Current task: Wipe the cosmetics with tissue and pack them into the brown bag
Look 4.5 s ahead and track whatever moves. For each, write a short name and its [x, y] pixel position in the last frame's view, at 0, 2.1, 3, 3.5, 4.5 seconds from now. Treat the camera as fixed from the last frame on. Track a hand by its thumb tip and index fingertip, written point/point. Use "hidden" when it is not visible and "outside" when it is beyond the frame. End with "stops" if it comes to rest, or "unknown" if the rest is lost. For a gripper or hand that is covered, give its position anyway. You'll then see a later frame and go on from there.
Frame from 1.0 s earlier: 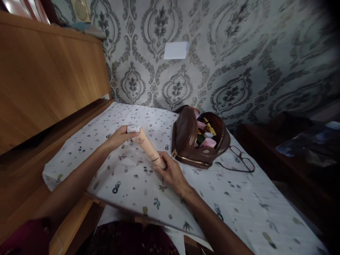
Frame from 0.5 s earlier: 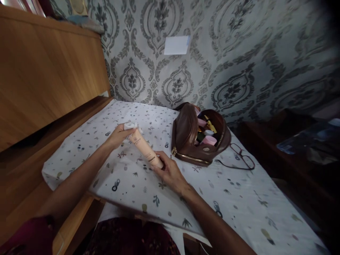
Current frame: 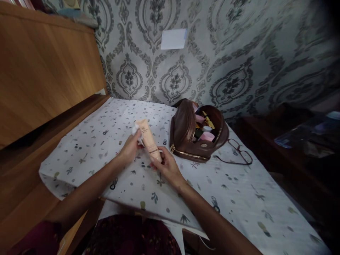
peach cosmetic tube: [149, 142] [163, 145] [152, 156] [153, 151] [178, 144]
white tissue: hidden hidden [137, 150] [128, 153] [140, 171]
right hand: [150, 157]/[152, 150] [164, 146]/[163, 147] [163, 147]/[163, 147] [163, 148]/[166, 141] [168, 151]/[165, 148]

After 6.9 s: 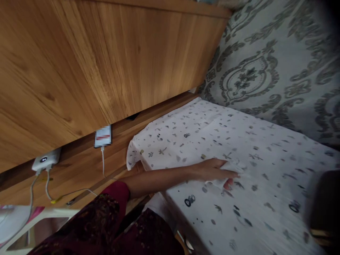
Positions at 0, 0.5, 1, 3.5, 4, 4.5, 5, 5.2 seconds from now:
white tissue: [222, 177] [220, 179] [236, 182] [231, 148] stops
brown leather cosmetic bag: [327, 205] [327, 205] [327, 205] [327, 205] outside [338, 209] [328, 207] [326, 207]
left hand: [245, 179]/[231, 183] [249, 181]/[231, 182] [261, 181]/[238, 187] outside unknown

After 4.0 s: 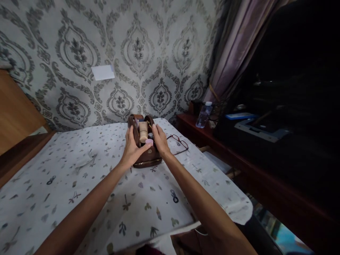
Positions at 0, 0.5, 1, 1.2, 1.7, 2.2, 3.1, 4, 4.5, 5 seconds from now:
left hand: [151, 143]/[133, 125] [146, 139]/[131, 125] [134, 122]/[133, 117] [135, 123]/[133, 117] [136, 124]/[133, 116] [132, 120]/[135, 118] [138, 114]/[138, 115] [143, 108]/[141, 109] [142, 113]/[144, 109] [140, 120]/[148, 117]

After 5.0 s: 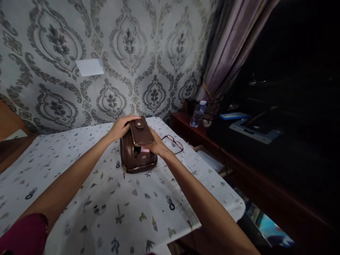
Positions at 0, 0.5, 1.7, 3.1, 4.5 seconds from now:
left hand: [132, 122]/[140, 118] [129, 129]/[138, 124] [140, 152]/[142, 134] [135, 151]/[143, 142] [127, 131]/[126, 120]
right hand: [135, 139]/[136, 128] [151, 136]/[145, 129] [145, 142]/[143, 129] [145, 143]/[145, 132] [134, 142]/[139, 131]

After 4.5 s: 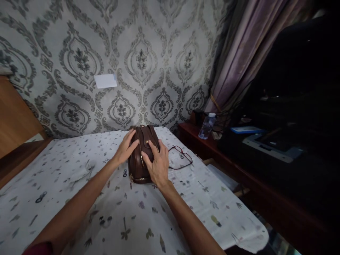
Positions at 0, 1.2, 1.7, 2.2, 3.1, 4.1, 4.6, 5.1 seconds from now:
left hand: [137, 140]/[136, 130] [133, 124]/[133, 127] [138, 126]/[136, 129] [138, 122]/[136, 121] [149, 119]/[148, 118] [148, 118]/[146, 119] [139, 123]/[137, 122] [139, 122]/[136, 121]
right hand: [144, 152]/[148, 141] [136, 158]/[146, 140] stops

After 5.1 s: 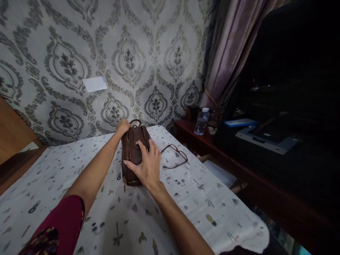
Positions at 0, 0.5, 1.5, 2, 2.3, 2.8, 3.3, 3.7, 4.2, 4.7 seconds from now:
left hand: [132, 123]/[129, 122] [128, 122]/[128, 126] [141, 123]/[138, 125] unknown
right hand: [126, 160]/[138, 142] [125, 160]/[138, 142] [125, 160]/[138, 141] [125, 160]/[138, 142] [125, 160]/[138, 142] [132, 154]/[145, 140] [132, 154]/[143, 142] [135, 152]/[143, 142] [143, 150]/[144, 141] [142, 154]/[147, 141]

